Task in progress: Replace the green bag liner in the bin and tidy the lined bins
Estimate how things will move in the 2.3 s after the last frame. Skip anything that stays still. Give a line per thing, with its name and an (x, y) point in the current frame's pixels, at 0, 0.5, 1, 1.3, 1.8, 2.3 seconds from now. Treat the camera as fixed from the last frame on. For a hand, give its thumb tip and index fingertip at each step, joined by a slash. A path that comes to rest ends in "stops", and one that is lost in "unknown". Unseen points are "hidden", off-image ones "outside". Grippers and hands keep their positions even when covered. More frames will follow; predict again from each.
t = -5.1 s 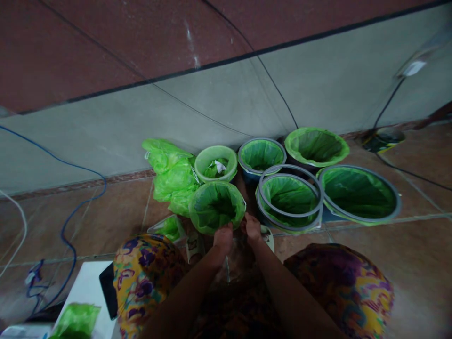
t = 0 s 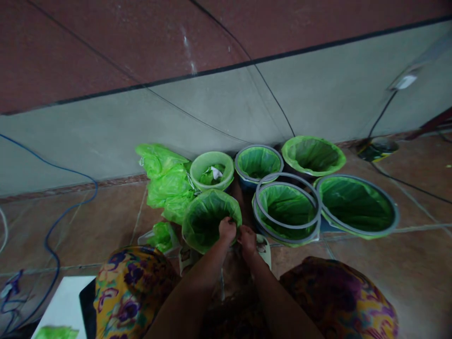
left hand: (232, 223)/(234, 220) (233, 223)/(237, 223) (233, 223)/(231, 221) (204, 199)/(205, 196) (204, 200)/(205, 198) (198, 206)/(197, 195)

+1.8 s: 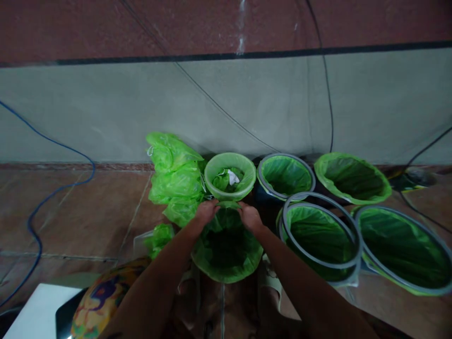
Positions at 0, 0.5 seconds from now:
left hand: (219, 209)/(219, 206) (212, 215)/(211, 201)
right hand: (238, 210)/(237, 208) (258, 214)/(260, 206)

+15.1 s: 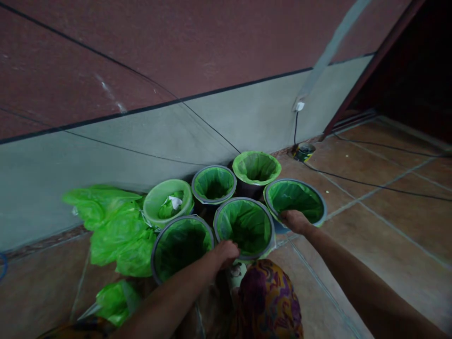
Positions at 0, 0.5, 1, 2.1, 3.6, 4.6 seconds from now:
small dark waste bin: (184, 251) (184, 251) (184, 251) (184, 251) (184, 256) (194, 261)
green bin liner: (184, 249) (184, 249) (184, 249) (184, 249) (182, 254) (188, 256)
left hand: (234, 255)/(233, 258) (232, 256)/(233, 259) (231, 255)/(233, 259) (234, 256)/(234, 259) (208, 233)/(212, 229) (154, 264)/(150, 260)
right hand: (284, 222)/(284, 222) (281, 219)/(282, 222) (266, 212)/(263, 206) (224, 198)/(222, 194) (214, 201)/(214, 201) (199, 224)/(198, 220)

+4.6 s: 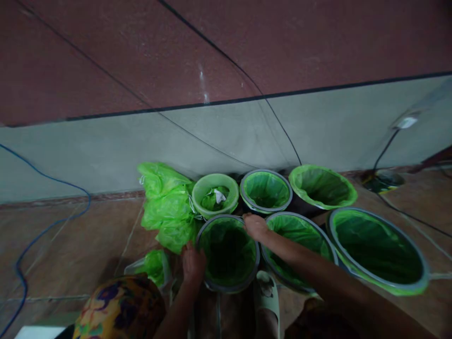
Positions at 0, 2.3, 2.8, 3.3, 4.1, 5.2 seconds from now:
left hand: (200, 250)/(195, 243) outside outside unknown
right hand: (246, 227)/(245, 222) outside outside outside outside outside

